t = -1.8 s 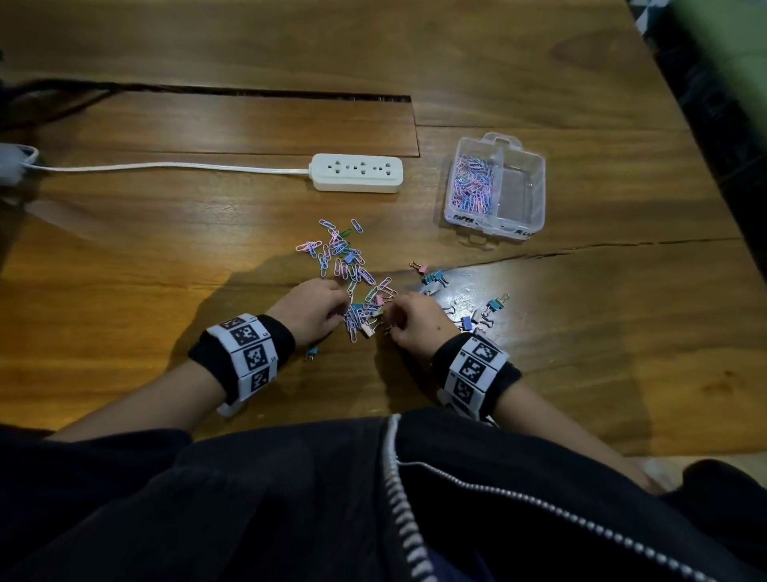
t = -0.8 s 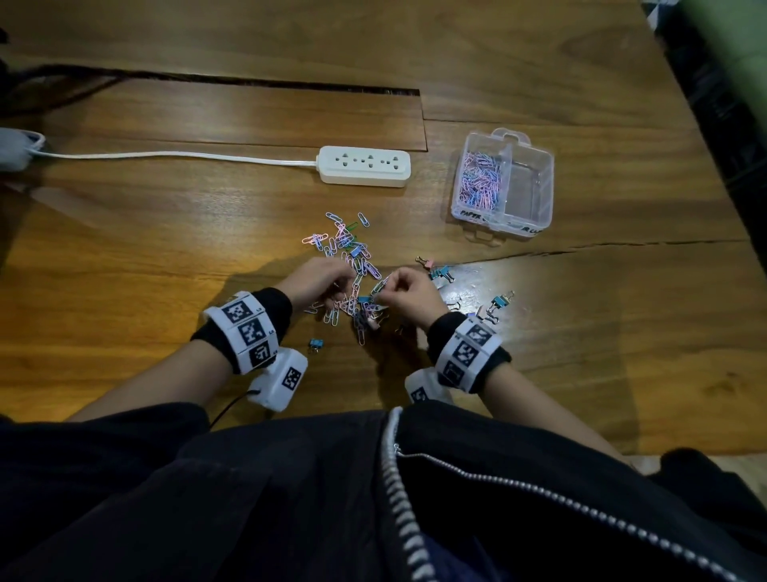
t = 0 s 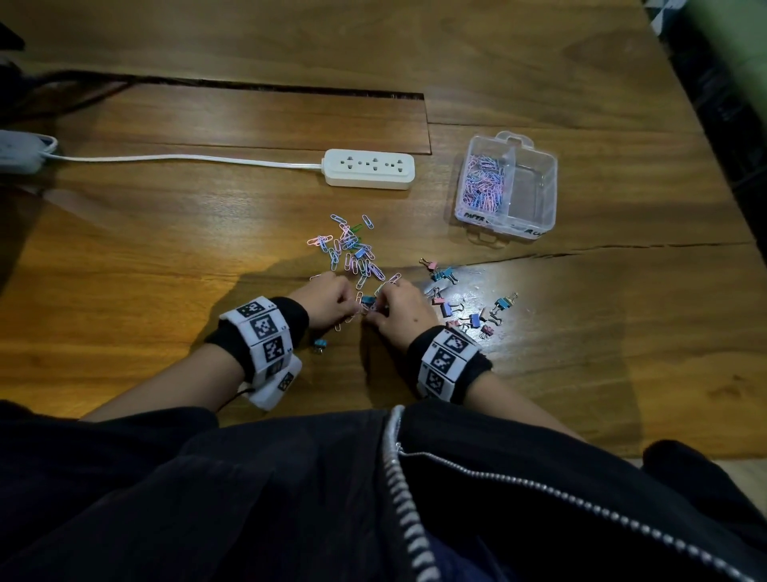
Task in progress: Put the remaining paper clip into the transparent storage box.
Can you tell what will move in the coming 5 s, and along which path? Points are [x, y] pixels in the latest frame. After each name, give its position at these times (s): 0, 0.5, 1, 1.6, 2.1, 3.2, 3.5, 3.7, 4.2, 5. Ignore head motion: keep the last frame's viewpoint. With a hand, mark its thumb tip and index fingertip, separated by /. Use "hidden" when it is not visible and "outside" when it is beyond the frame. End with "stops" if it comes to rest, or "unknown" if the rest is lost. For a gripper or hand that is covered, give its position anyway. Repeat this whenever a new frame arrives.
bunch of colored paper clips: [334, 286] [324, 282] hidden hidden hidden hidden [337, 273] [331, 275] [317, 279] [296, 286]
bunch of colored paper clips: hidden hidden hidden hidden hidden [399, 300] [402, 293] [407, 304] [423, 294] [448, 279]
left hand: [363, 301]/[349, 305] [333, 266]/[332, 261] [363, 307]/[357, 304] [347, 284]/[330, 282] [356, 294]/[345, 293] [372, 287]/[367, 294] [356, 257]/[349, 260] [335, 280]/[312, 283] [323, 313]/[323, 301] [324, 256]/[319, 271]
right hand: [366, 310]/[377, 304] [397, 295]/[407, 296] [415, 292]/[426, 282] [395, 316]/[407, 307] [425, 286]/[417, 283] [396, 303]/[401, 307] [400, 306]/[388, 286] [388, 284]/[391, 289] [377, 328]/[374, 317] [439, 247]/[436, 261]

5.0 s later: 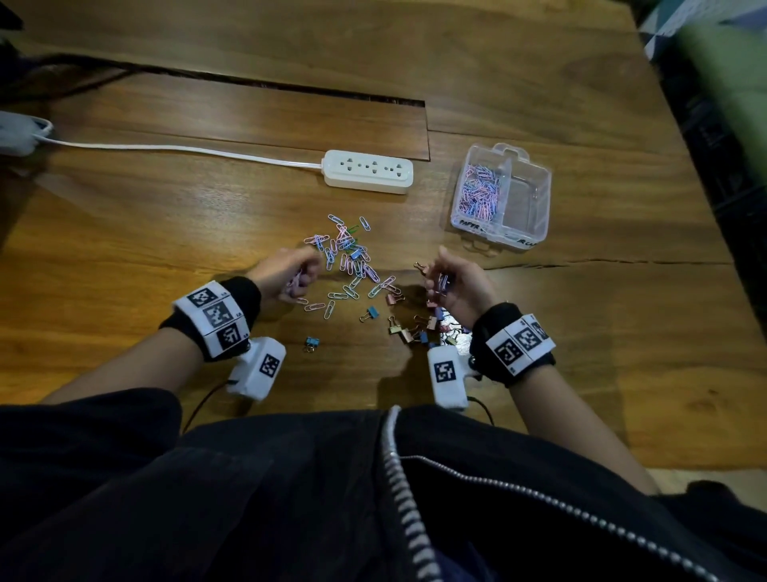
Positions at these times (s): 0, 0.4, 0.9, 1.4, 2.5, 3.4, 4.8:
bunch of colored paper clips: [442, 283] [437, 282] [431, 279] [426, 278] hidden hidden hidden
left hand: [321, 255]/[315, 270] [315, 307]/[303, 303] [315, 265]/[311, 265] [343, 298]/[327, 293] [350, 299]/[342, 290] [363, 262]/[354, 265] [344, 282]/[341, 288]
right hand: [435, 252]/[432, 265] [384, 283]/[391, 268] [391, 283]/[396, 282] [417, 262]/[411, 259] [405, 284]/[410, 291] [370, 285]/[372, 277] [380, 291]/[382, 289]

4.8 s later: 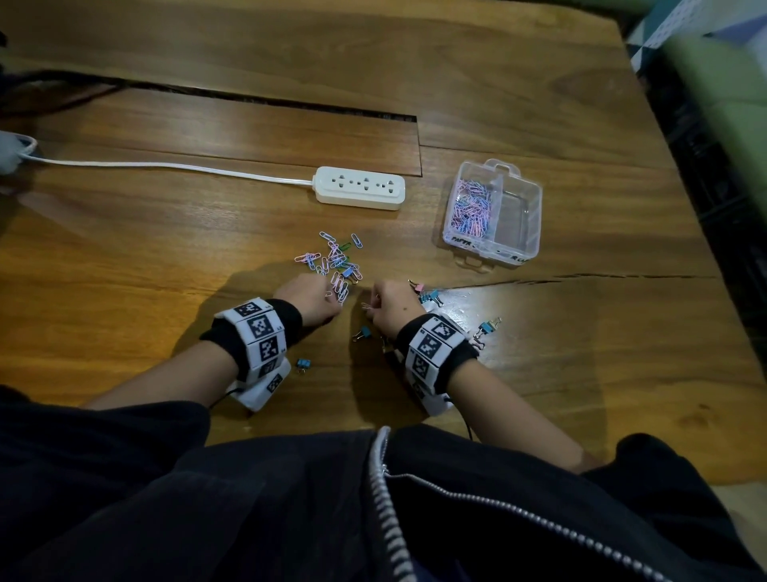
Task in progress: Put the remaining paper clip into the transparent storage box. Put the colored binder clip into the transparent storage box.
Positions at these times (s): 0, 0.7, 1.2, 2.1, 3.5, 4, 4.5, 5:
left hand: [336, 300]/[333, 307] [454, 213]/[454, 211] [480, 184]/[472, 190] [347, 283]/[338, 271] [317, 254]/[309, 269] [346, 234]/[332, 229] [343, 239]/[337, 255] [350, 277]/[340, 261]
right hand: [372, 310]/[374, 307] [492, 218]/[491, 214] [487, 203]/[480, 205] [364, 300]/[365, 301] [378, 268]/[372, 255] [369, 230]/[373, 237] [360, 254]/[363, 250] [359, 277]/[367, 265]

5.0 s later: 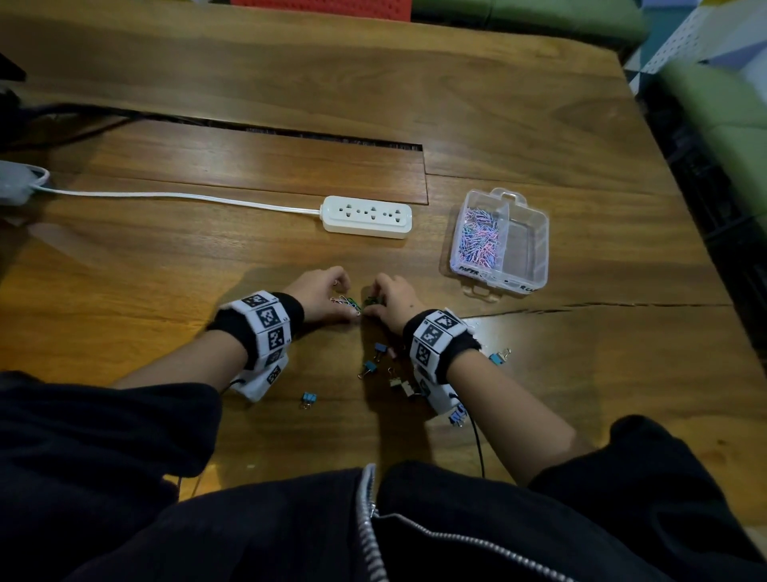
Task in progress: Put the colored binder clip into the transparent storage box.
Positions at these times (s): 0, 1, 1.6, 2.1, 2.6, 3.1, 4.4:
bunch of striped paper clips: [346, 301] hidden [305, 283] hidden hidden hidden [383, 322]
left hand: [357, 308]/[346, 291] [349, 272]/[333, 280] [310, 271]/[308, 263] [320, 321]/[316, 314] [330, 280]/[337, 284] [342, 300]/[330, 304] [391, 285]/[395, 299]
right hand: [366, 307]/[374, 294] [348, 307]/[355, 304] [379, 303]/[378, 301] [358, 288]/[355, 303] [360, 316]/[365, 319] [407, 296]/[404, 315] [396, 318]/[426, 304]

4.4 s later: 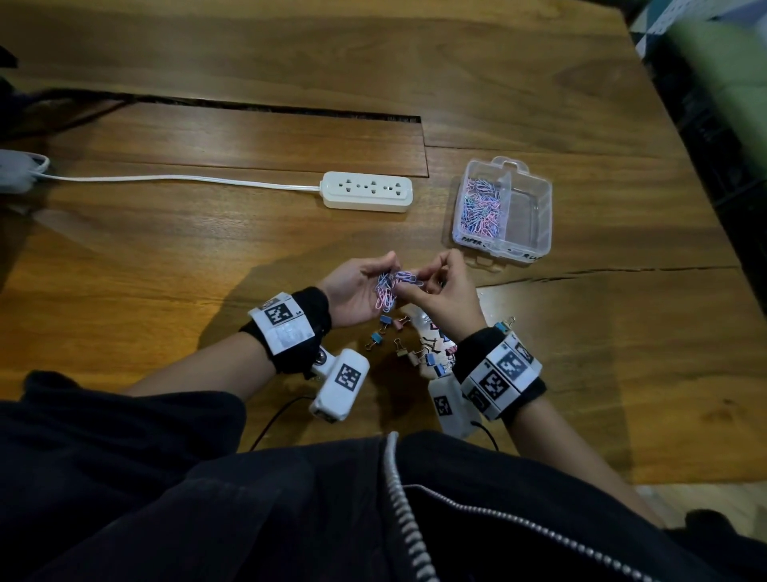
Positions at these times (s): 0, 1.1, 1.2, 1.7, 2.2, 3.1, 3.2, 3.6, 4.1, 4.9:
bunch of striped paper clips: [387, 290] [490, 199] [490, 199] hidden hidden hidden hidden hidden hidden hidden
bunch of colored binder clips: [427, 348] [427, 348] [427, 348] [427, 348] [427, 348] [449, 344] [452, 343] [451, 351] stops
blue binder clip: hidden hidden hidden hidden hidden [474, 337] [476, 337] [494, 336] [493, 350] [487, 348]
left hand: [394, 254]/[398, 267] [482, 155]/[480, 190] [484, 180]/[476, 193] [382, 298]/[383, 281] [323, 381]/[336, 341] [426, 334]/[435, 324] [430, 328]/[440, 320] [440, 320]/[450, 319] [549, 223]/[554, 214] [439, 313]/[464, 300]
right hand: [400, 287]/[429, 271] [527, 270]/[532, 268] [528, 277]/[524, 261] [509, 222]/[503, 205] [478, 370]/[478, 329] [469, 359]/[467, 322] [473, 354]/[471, 327] [490, 345]/[487, 330] [503, 352]/[495, 342] [536, 229]/[539, 218]

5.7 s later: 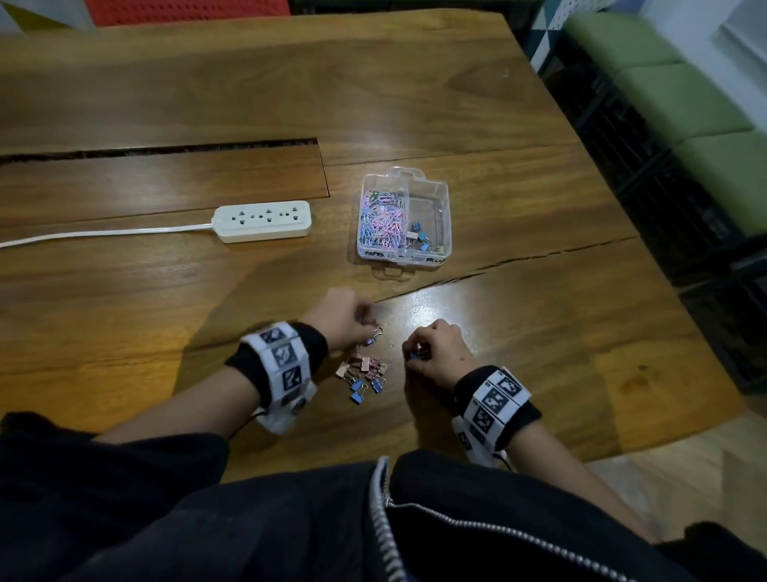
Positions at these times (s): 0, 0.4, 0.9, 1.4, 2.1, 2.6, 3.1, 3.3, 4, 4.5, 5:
bunch of colored binder clips: [363, 373] [363, 373] [365, 373] [371, 371] [368, 374] [374, 375] [374, 375] [376, 370] [350, 365] [352, 348] [373, 367]
bunch of pastel binder clips: hidden hidden hidden hidden [384, 372] [414, 359] [405, 365] [392, 370] [418, 376] [418, 374] [429, 378]
left hand: [376, 326]/[370, 327] [438, 225]/[441, 230] [343, 373]/[386, 345] [359, 362]/[370, 340] [358, 360]/[364, 349] [434, 233]/[427, 224] [363, 398]/[366, 339] [369, 403]/[380, 357] [356, 369]/[358, 367] [349, 346]/[359, 336] [404, 385]/[386, 376]
right hand: [407, 358]/[406, 345] [414, 360]/[419, 351] [435, 305]/[433, 304] [398, 335]/[397, 302] [385, 374]/[387, 360] [412, 369]/[400, 347] [385, 402]/[393, 340] [380, 393]/[374, 351] [412, 379]/[409, 372] [407, 397]/[408, 353] [417, 378]/[415, 368]

